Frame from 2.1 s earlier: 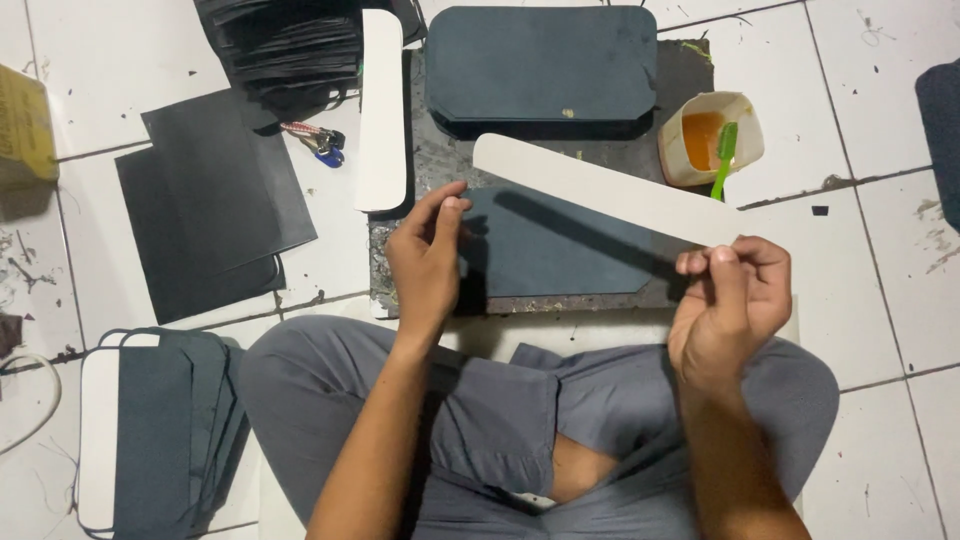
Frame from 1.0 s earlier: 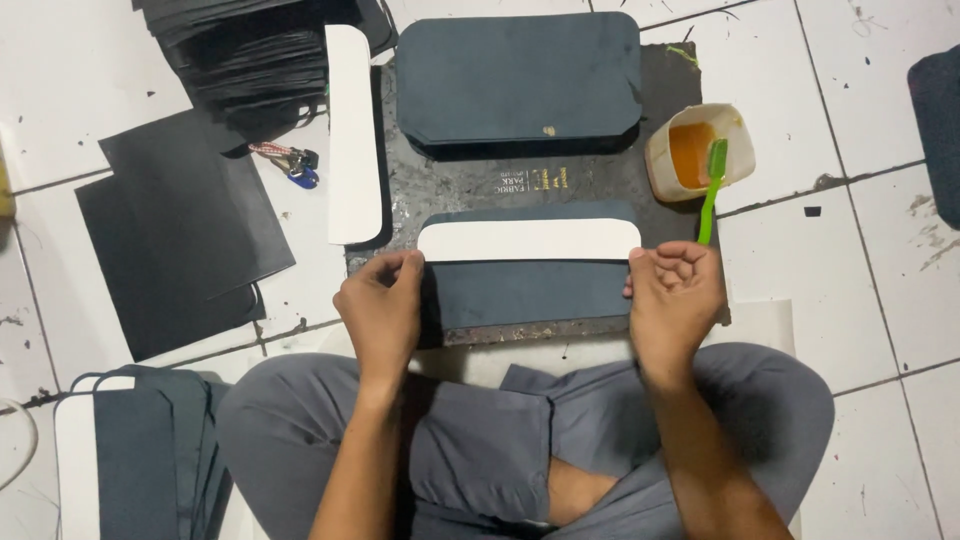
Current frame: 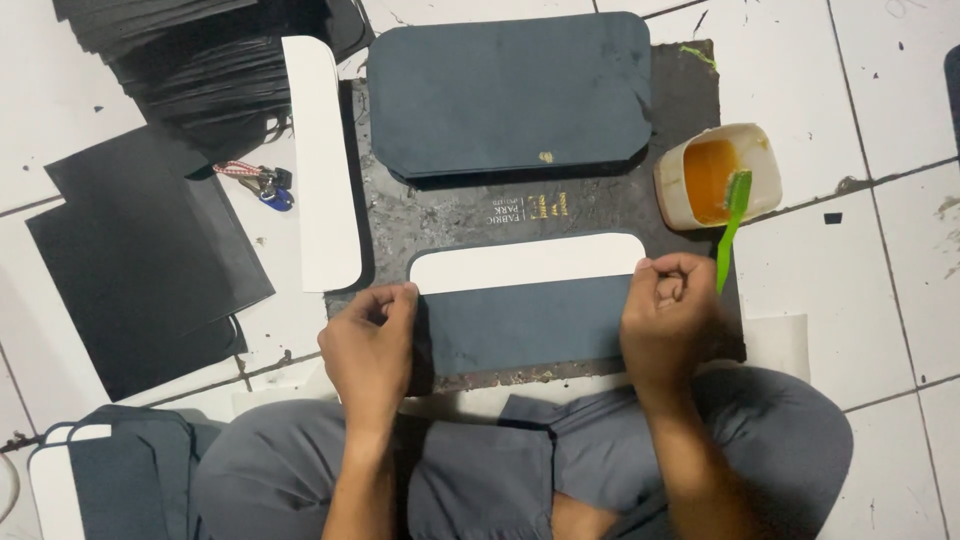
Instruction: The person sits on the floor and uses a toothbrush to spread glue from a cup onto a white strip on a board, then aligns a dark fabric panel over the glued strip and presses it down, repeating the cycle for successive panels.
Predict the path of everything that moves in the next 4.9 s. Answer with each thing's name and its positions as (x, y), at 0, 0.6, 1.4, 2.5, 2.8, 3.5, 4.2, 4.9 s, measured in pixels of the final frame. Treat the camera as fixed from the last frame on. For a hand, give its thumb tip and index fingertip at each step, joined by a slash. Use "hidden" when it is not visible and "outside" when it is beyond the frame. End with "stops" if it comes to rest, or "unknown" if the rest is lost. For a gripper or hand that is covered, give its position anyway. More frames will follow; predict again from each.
white strip with rounded corners: (526, 262) (526, 263) (526, 264) (529, 266) (525, 263) (528, 268) (513, 289) (502, 288)
left hand: (411, 293)/(409, 303) (410, 291)/(406, 301) (411, 292)/(411, 305) (415, 293)/(412, 307) (410, 294)/(410, 307) (415, 294)/(391, 305) (503, 339)/(469, 282) (472, 359)/(406, 308)
right hand: (651, 265)/(659, 270) (651, 267)/(657, 271) (651, 270)/(657, 272) (650, 272)/(661, 274) (643, 268)/(669, 269) (651, 270)/(660, 269) (505, 344)/(495, 279) (474, 338)/(492, 272)

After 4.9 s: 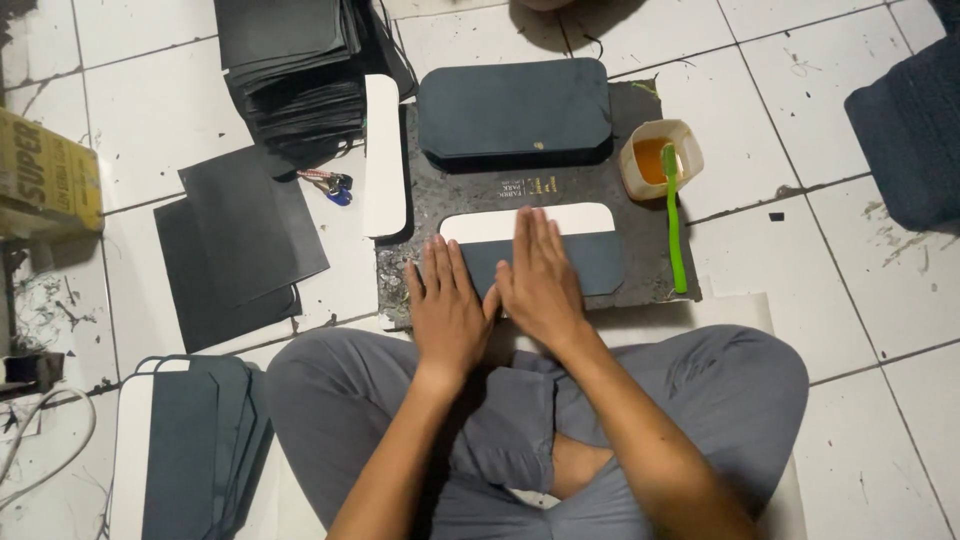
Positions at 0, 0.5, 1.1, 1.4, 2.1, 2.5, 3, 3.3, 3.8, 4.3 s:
white strip with rounded corners: (526, 224) (534, 218) (535, 214) (539, 211) (540, 213) (539, 219) (548, 218) (541, 214) (201, 346) (176, 418)
dark blue-grey fabric panel: (530, 253) (530, 253) (530, 253) (540, 244) (542, 249) (542, 254) (552, 252) (547, 248) (241, 361) (207, 418)
left hand: (498, 287)/(451, 242) (492, 295)/(459, 245) (484, 271)/(463, 240) (462, 251)/(463, 244) (464, 231)/(467, 228) (452, 234)/(452, 221) (464, 244)/(461, 222) (454, 244)/(458, 230) (143, 480)/(141, 461) (167, 468)/(138, 462)
right hand: (501, 264)/(520, 211) (492, 250)/(495, 197) (596, 258)/(624, 215) (623, 260)/(642, 215) (639, 241)/(657, 208) (636, 237)/(662, 203) (662, 239)/(677, 200) (656, 243)/(678, 193) (660, 218)/(639, 220) (669, 227)/(648, 224)

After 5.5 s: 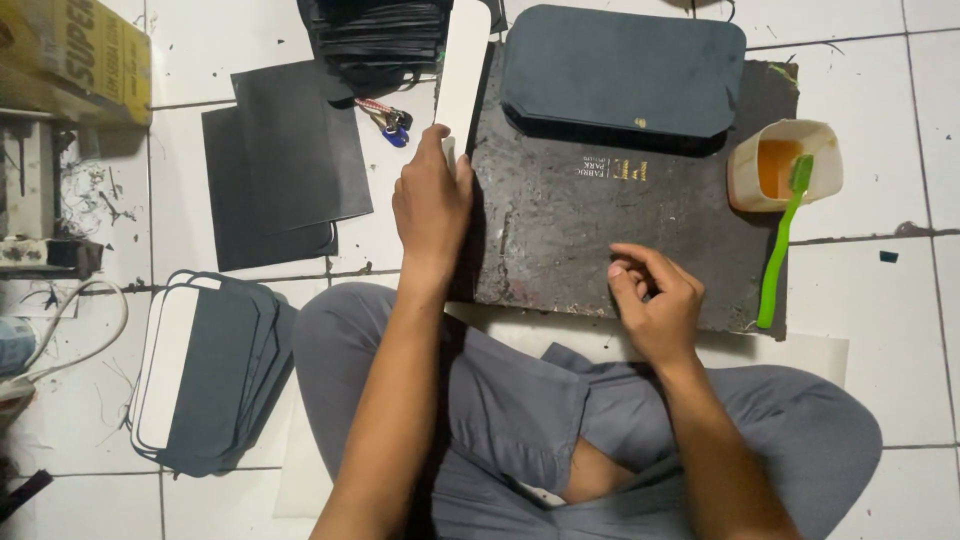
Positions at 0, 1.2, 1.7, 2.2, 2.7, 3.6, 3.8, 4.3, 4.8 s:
white strip with rounded corners: (461, 79) (597, 206) (608, 212) (607, 213) (610, 215) (620, 220) stops
green toothbrush: (782, 239) (782, 239) (782, 239) (820, 213) (845, 193) (884, 231) (881, 244) (893, 243) (725, 261)
left hand: (461, 166)/(443, 136) (539, 221)/(547, 213) (573, 228)/(572, 193) (569, 213)/(562, 187) (569, 210)/(566, 188) (576, 234)/(575, 201) (579, 239)/(577, 202) (582, 241)/(582, 206) (578, 239)/(585, 216)
right hand: (614, 268)/(613, 254) (704, 239)/(718, 207) (727, 231)/(757, 203) (826, 245)/(831, 219) (880, 230)/(866, 204) (932, 260)/(927, 239) (916, 287)/(914, 250) (912, 285)/(902, 256) (732, 292)/(730, 266)

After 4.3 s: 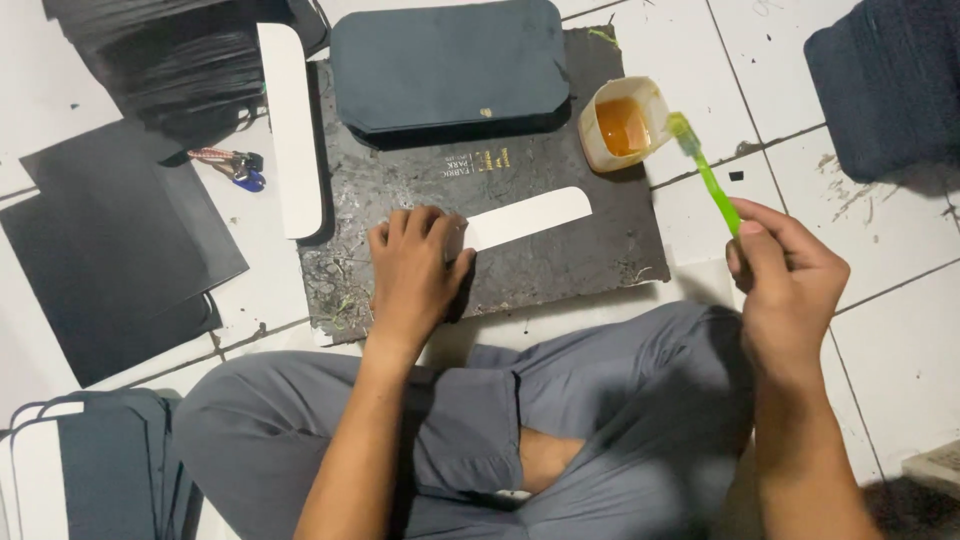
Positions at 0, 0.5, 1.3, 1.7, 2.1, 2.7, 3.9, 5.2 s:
green toothbrush: (722, 201) (598, 246) (599, 252) (535, 268) (489, 278) (464, 295) (475, 294) (599, 235)
left hand: (467, 253)/(457, 220) (464, 252)/(464, 228) (429, 243)/(445, 215) (416, 244)/(436, 212) (387, 211)/(414, 190) (325, 200)/(342, 180) (317, 202)/(328, 184) (335, 202)/(345, 184)
right hand: (745, 229)/(732, 204) (612, 267)/(605, 244) (606, 273)/(606, 251) (551, 289)/(546, 266) (503, 303)/(497, 277) (488, 312)/(478, 293) (509, 311)/(492, 296) (614, 259)/(610, 238)

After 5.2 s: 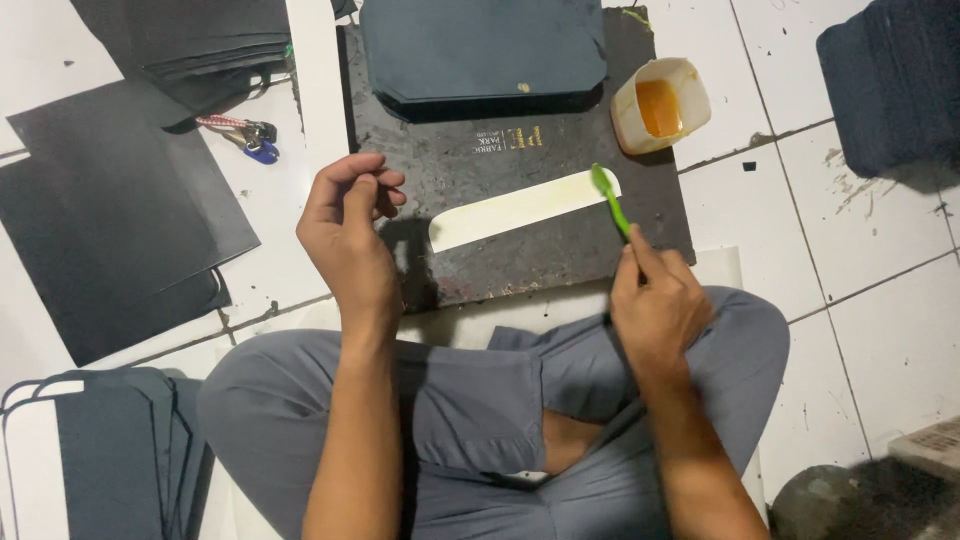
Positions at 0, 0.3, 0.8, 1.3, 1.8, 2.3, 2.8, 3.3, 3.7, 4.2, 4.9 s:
white strip with rounded corners: (525, 208) (525, 208) (525, 208) (525, 208) (525, 208) (525, 208) (525, 208) (529, 207) (536, 207) (437, 68) (373, 60)
green toothbrush: (624, 226) (519, 256) (638, 229) (548, 287) (709, 173) (693, 183) stops
dark blue-grey fabric panel: (483, 45) (483, 45) (483, 45) (483, 45) (483, 45) (483, 45) (483, 45) (483, 45) (483, 45) (483, 45) (504, 55)
left hand: (370, 177)/(380, 159) (375, 177)/(384, 161) (399, 185)/(410, 165) (406, 185)/(417, 165) (428, 240)/(436, 221) (425, 241)/(438, 225) (420, 237)/(435, 225) (424, 229)/(435, 226) (446, 225)/(448, 216) (344, 183)/(331, 168) (310, 187)/(295, 171)
right hand: (634, 251)/(632, 230) (532, 280)/(521, 260) (648, 258)/(642, 237) (553, 300)/(545, 282) (684, 200)/(699, 185) (666, 212)/(687, 192) (615, 222)/(630, 186) (616, 224)/(635, 187) (615, 220)/(638, 188) (556, 182)/(552, 179) (508, 104)/(498, 89)

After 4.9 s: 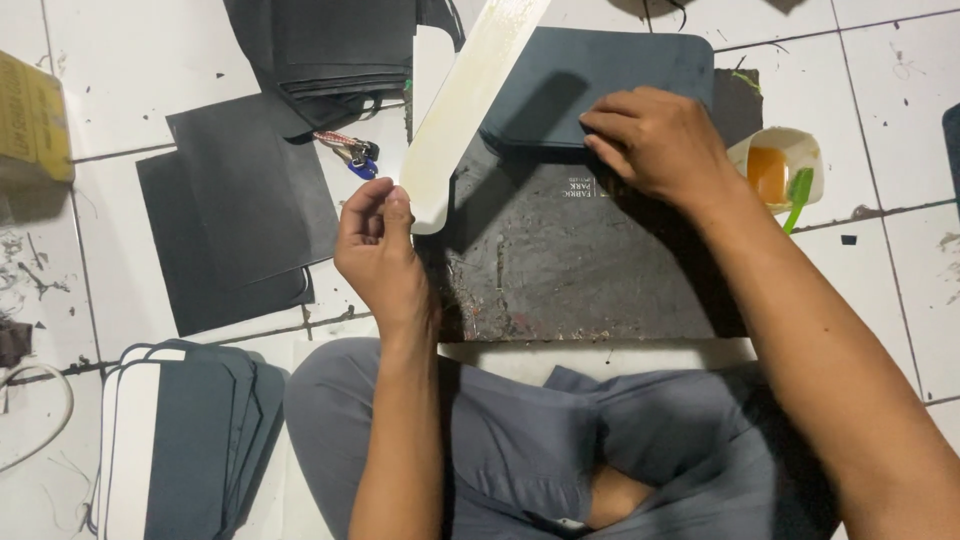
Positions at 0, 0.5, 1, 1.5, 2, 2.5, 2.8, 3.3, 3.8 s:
white strip with rounded corners: (474, 85) (482, 87) (474, 93) (506, 95) (597, 145) (631, 168) (640, 165) (649, 157) (587, 207)
dark blue-grey fabric panel: (598, 85) (600, 87) (594, 241) (596, 244) stops
left hand: (401, 196)/(391, 180) (409, 197)/(401, 181) (407, 183)/(394, 175) (431, 192)/(417, 182) (507, 228)/(497, 216) (567, 265)/(553, 252) (593, 280)/(577, 266) (458, 224)/(463, 207) (474, 219)/(481, 197)
right hand: (597, 132)/(588, 118) (603, 128)/(599, 130) (585, 292)/(588, 283) (577, 291)/(579, 290) (592, 284)/(599, 262) (596, 294)/(602, 290) (623, 313)/(624, 304) (793, 299)/(788, 304) (721, 244)/(732, 243)

